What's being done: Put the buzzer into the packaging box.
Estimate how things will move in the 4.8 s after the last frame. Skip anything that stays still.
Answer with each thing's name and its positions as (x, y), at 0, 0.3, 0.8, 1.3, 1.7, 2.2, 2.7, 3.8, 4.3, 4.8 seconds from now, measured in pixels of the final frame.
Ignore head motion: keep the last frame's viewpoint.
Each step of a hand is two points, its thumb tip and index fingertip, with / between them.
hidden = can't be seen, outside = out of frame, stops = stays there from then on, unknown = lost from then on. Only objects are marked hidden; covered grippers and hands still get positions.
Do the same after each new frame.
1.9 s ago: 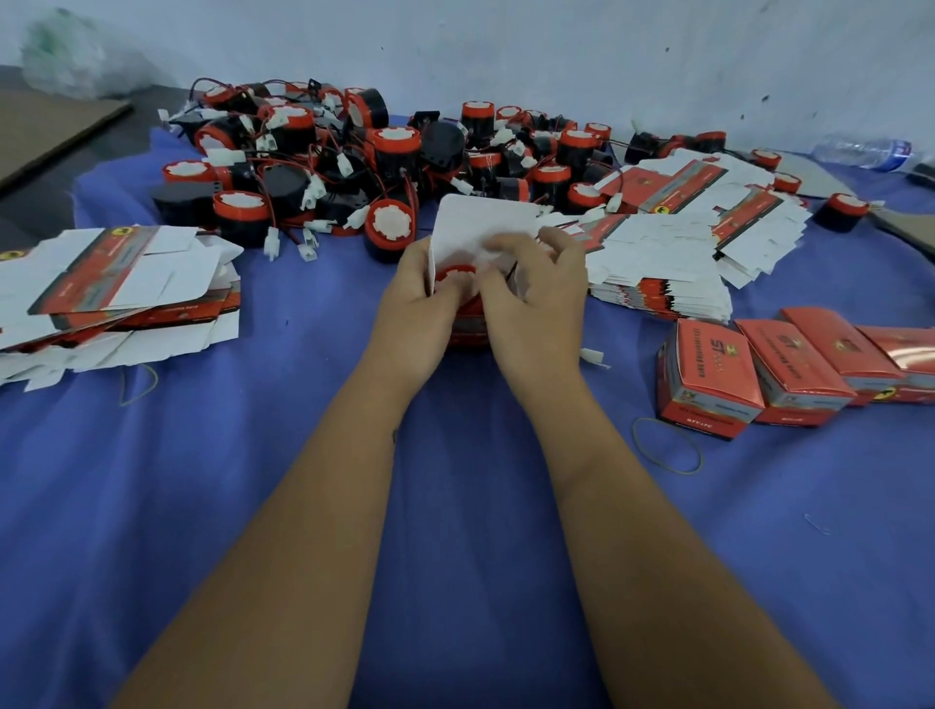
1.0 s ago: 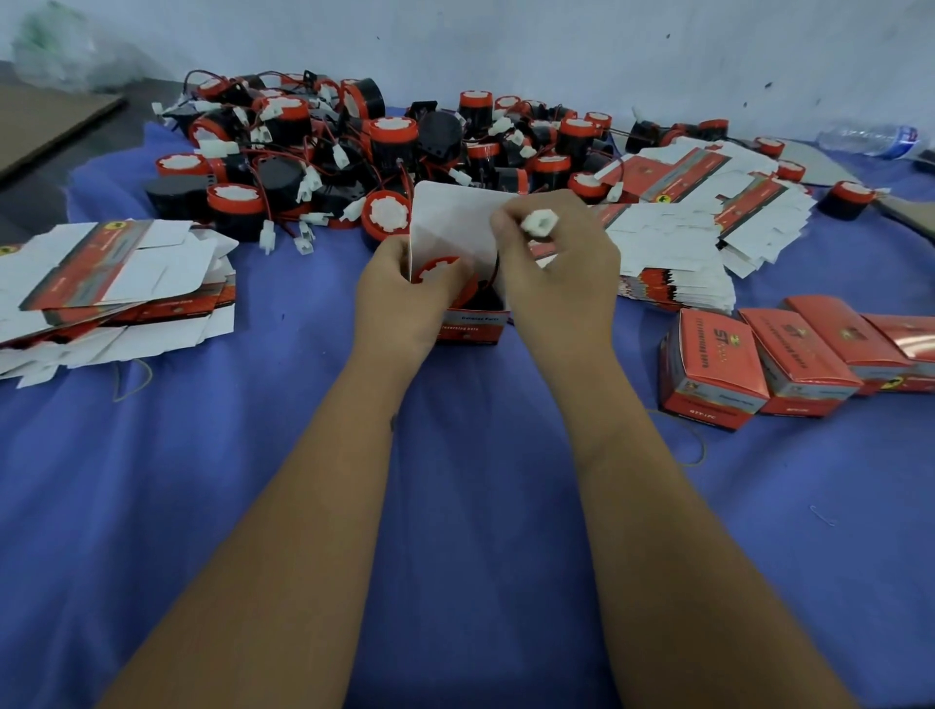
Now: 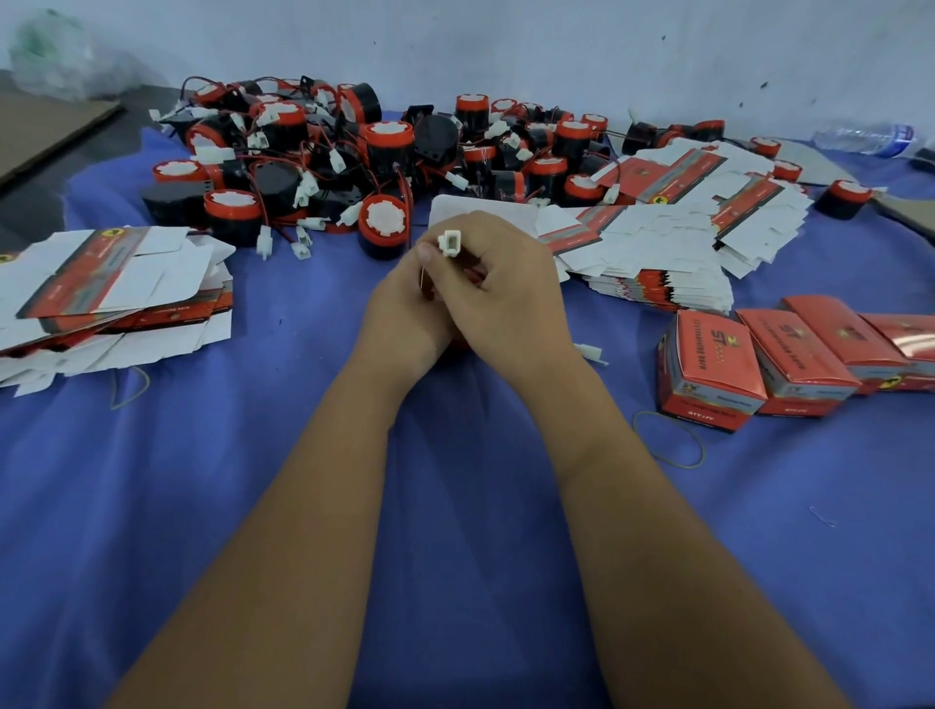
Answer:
red packaging box: (465, 304) (475, 310) (467, 305) (470, 306) (471, 307) (469, 308) (465, 310) (451, 311) (444, 298) (445, 303)
left hand: (468, 285)/(471, 262) (499, 305)/(453, 236) (470, 288)/(454, 252) (477, 288)/(457, 255) (480, 285)/(451, 261) (479, 287)/(461, 255) (466, 267)/(463, 252) (422, 291)/(439, 265) (406, 289)/(438, 256) (428, 281)/(431, 250)
right hand: (433, 248)/(429, 255) (520, 217)/(510, 218) (484, 250)/(481, 218) (479, 261)/(480, 243) (482, 257)/(478, 249) (478, 281)/(467, 250) (478, 294)/(452, 268) (481, 279)/(460, 272) (447, 311)/(450, 266) (468, 277)/(459, 256)

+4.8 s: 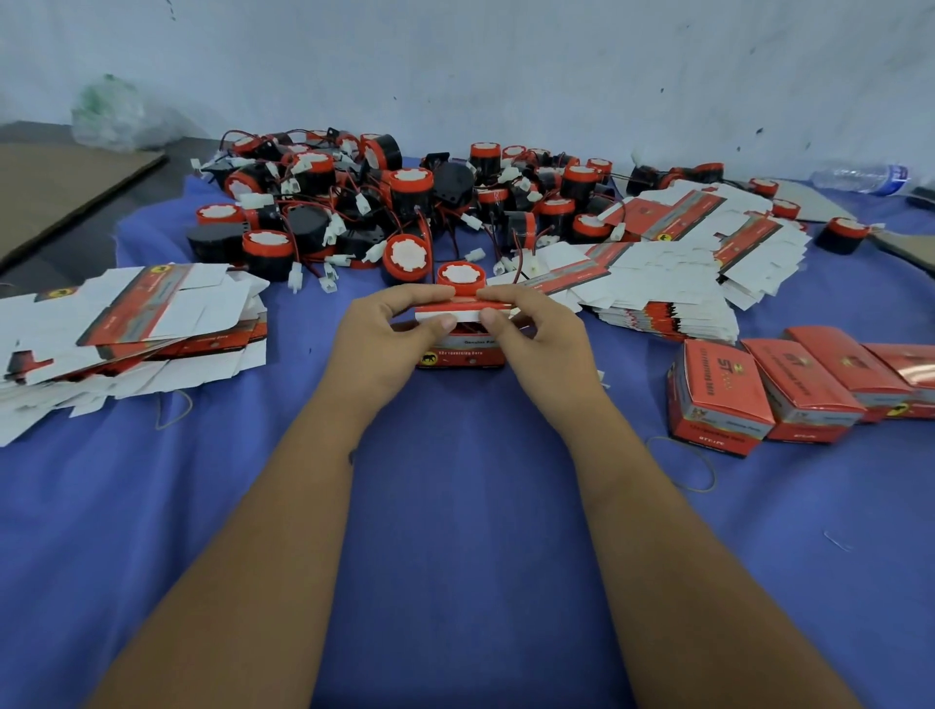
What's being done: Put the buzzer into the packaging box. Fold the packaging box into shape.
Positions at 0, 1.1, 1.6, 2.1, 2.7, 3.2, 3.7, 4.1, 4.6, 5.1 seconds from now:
red packaging box: (463, 333) (464, 332) (462, 331) (470, 320) (786, 303) (762, 273) stops
red packaging box: (567, 275) (567, 275) (567, 275) (567, 275) (567, 275) (567, 275) (567, 275) (518, 298) (489, 241) (473, 272)
red and black buzzer: (462, 279) (462, 279) (462, 279) (462, 279) (462, 279) (462, 279) (462, 279) (413, 278) (420, 270) (420, 270)
closed red box: (720, 396) (720, 396) (720, 396) (720, 396) (722, 390) (683, 362) (754, 369) stops
closed red box: (802, 389) (802, 389) (802, 389) (802, 389) (802, 389) (783, 334) (785, 326) stops
closed red box: (849, 368) (849, 368) (849, 368) (849, 368) (849, 333) (849, 309) (836, 303) stops
left hand: (449, 313)/(452, 285) (451, 339)/(459, 312) (450, 332)/(461, 300) (438, 323)/(468, 294) (753, 445)/(757, 346) (731, 390)/(696, 326) (629, 375)/(627, 395) (395, 327)/(388, 319) (429, 262)/(377, 201) (440, 241)/(406, 192)
right hand: (486, 309)/(478, 290) (486, 340)/(477, 320) (483, 330)/(473, 308) (462, 352)/(487, 313) (799, 322)/(867, 300) (790, 360)/(815, 336) (656, 284)/(630, 256) (552, 320)/(539, 280) (530, 284)/(522, 289) (506, 330)/(510, 252)

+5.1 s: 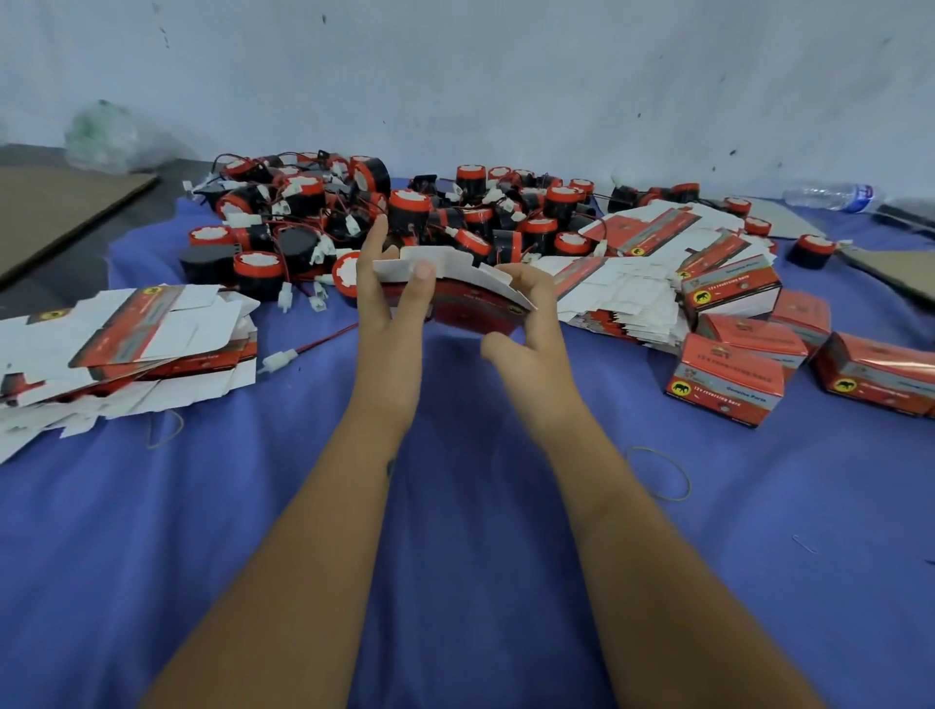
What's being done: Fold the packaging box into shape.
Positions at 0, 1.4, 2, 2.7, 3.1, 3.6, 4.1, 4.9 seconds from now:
red packaging box: (456, 292) (467, 316) (487, 326) (482, 334) (485, 340) (489, 323) (476, 313) (336, 279)
left hand: (424, 264)/(392, 217) (426, 262)/(430, 239) (454, 267)/(474, 234) (447, 306)/(465, 254) (463, 323)/(488, 285) (469, 294)/(453, 224) (468, 306)/(445, 285) (345, 271)/(318, 291)
right hand: (488, 347)/(491, 274) (485, 288)/(497, 249) (490, 313)/(500, 278) (486, 321)/(480, 275) (494, 330)/(488, 297) (520, 278)/(499, 284) (529, 286)/(497, 257) (392, 322)/(416, 267)

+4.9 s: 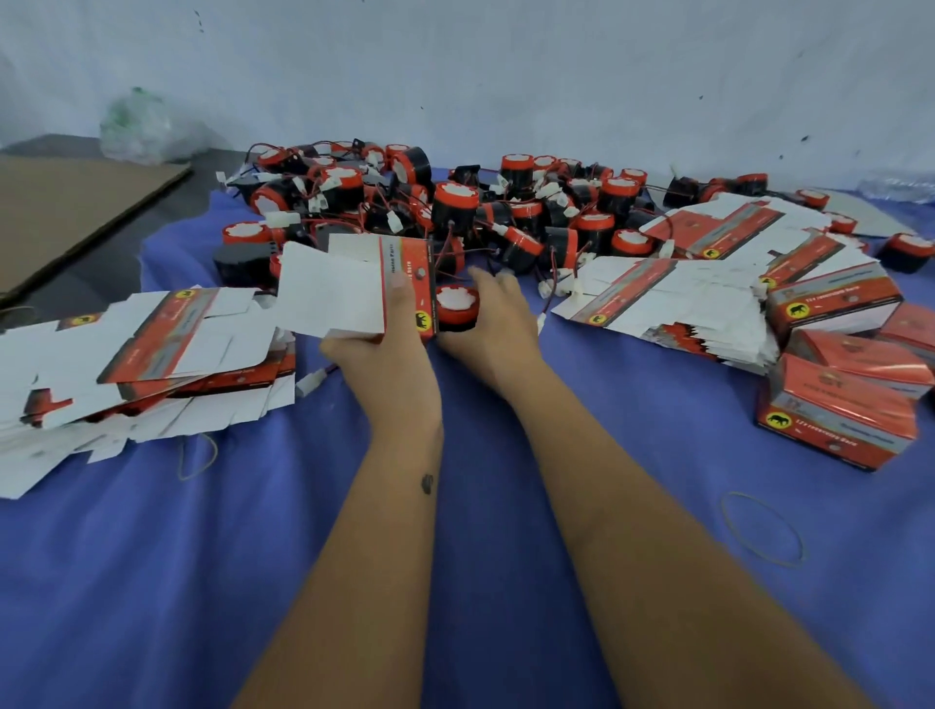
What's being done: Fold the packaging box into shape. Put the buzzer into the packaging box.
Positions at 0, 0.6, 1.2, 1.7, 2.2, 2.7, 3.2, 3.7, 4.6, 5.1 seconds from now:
red packaging box: (383, 287) (370, 282) (500, 320) (508, 333) (507, 335) (497, 329) (506, 350) (517, 363) stops
red and black buzzer: (456, 306) (553, 306) (519, 310) (497, 316) (499, 312) (484, 335) (481, 340) (493, 347) (491, 349) (508, 348)
left hand: (394, 278)/(362, 299) (388, 277)/(335, 282) (504, 355)/(480, 329) (516, 346)/(485, 310) (523, 374)/(496, 312) (509, 360)/(466, 304) (516, 327)/(475, 281) (514, 352)/(503, 296) (506, 343)/(500, 301) (495, 338)/(495, 301)
right hand: (439, 331)/(464, 270) (499, 317)/(565, 288) (499, 338)/(519, 247) (487, 347)/(510, 306) (494, 338)/(514, 313) (554, 313)/(564, 325) (548, 293)/(503, 329) (544, 308)/(540, 296) (548, 348)/(525, 327) (535, 342)/(555, 275)

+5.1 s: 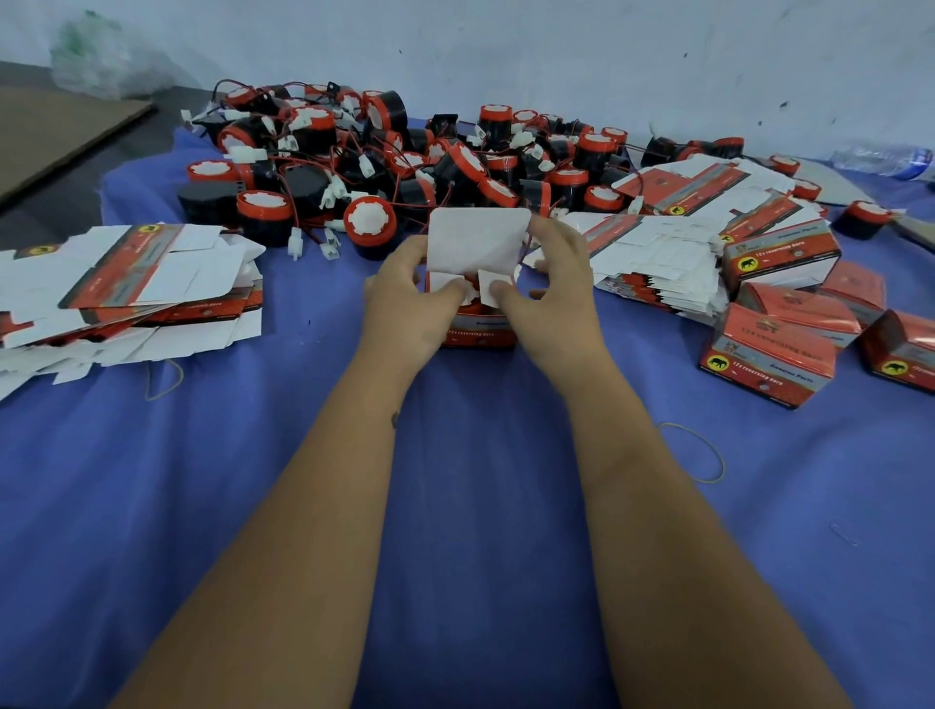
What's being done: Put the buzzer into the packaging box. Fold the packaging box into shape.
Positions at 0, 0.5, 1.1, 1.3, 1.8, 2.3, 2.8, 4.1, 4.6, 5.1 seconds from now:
red packaging box: (478, 308) (475, 294) (478, 297) (477, 294) (483, 290) (490, 296) (605, 315) (742, 355) stops
red packaging box: (602, 238) (602, 238) (602, 238) (602, 238) (602, 238) (602, 238) (602, 238) (450, 246) (497, 264) (499, 251)
left hand: (460, 279)/(460, 242) (453, 285)/(469, 245) (454, 278)/(459, 257) (453, 284)/(463, 261) (455, 292)/(489, 246) (451, 255)/(452, 227) (409, 235)/(404, 227) (383, 264)/(389, 231) (452, 236)/(464, 208) (486, 228)/(470, 194)
right hand: (497, 284)/(519, 218) (484, 298)/(482, 263) (491, 275)/(489, 253) (497, 283)/(495, 267) (501, 281)/(502, 274) (536, 279)/(533, 302) (610, 309)/(619, 294) (472, 310)/(478, 242) (561, 247)/(550, 284) (565, 207)/(544, 190)

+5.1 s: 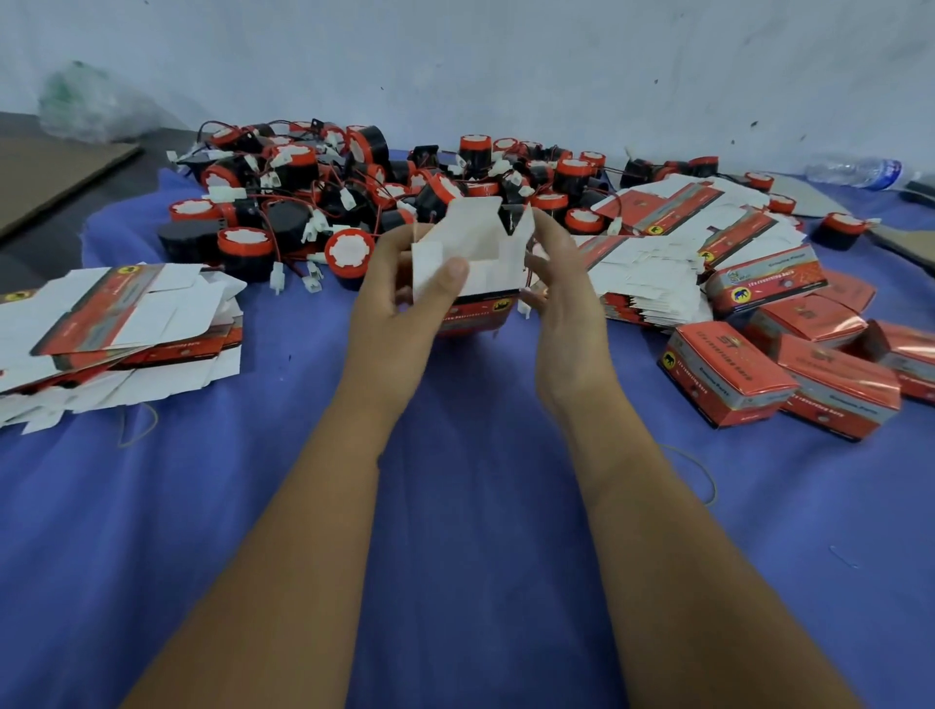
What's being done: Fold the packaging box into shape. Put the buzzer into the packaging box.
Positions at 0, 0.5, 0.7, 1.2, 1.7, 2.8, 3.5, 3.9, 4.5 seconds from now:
red packaging box: (470, 282) (459, 302) (471, 302) (462, 302) (467, 310) (373, 246) (323, 238) (361, 234) (434, 243)
red and black buzzer: (475, 227) (475, 227) (475, 227) (475, 227) (475, 227) (475, 227) (432, 227) (462, 302) (451, 333)
left hand: (461, 257)/(444, 224) (395, 244)/(442, 232) (431, 273)/(450, 225) (426, 274)/(440, 224) (446, 282)/(445, 252) (366, 253)/(352, 260) (343, 257)/(289, 266) (348, 243)/(349, 242) (430, 247)/(424, 264)
right hand: (539, 234)/(519, 217) (477, 298)/(474, 262) (487, 268)/(471, 250) (486, 291)/(479, 248) (488, 298)/(490, 262) (483, 286)/(480, 259) (506, 283)/(491, 252) (589, 330)/(585, 342) (478, 310)/(481, 302)

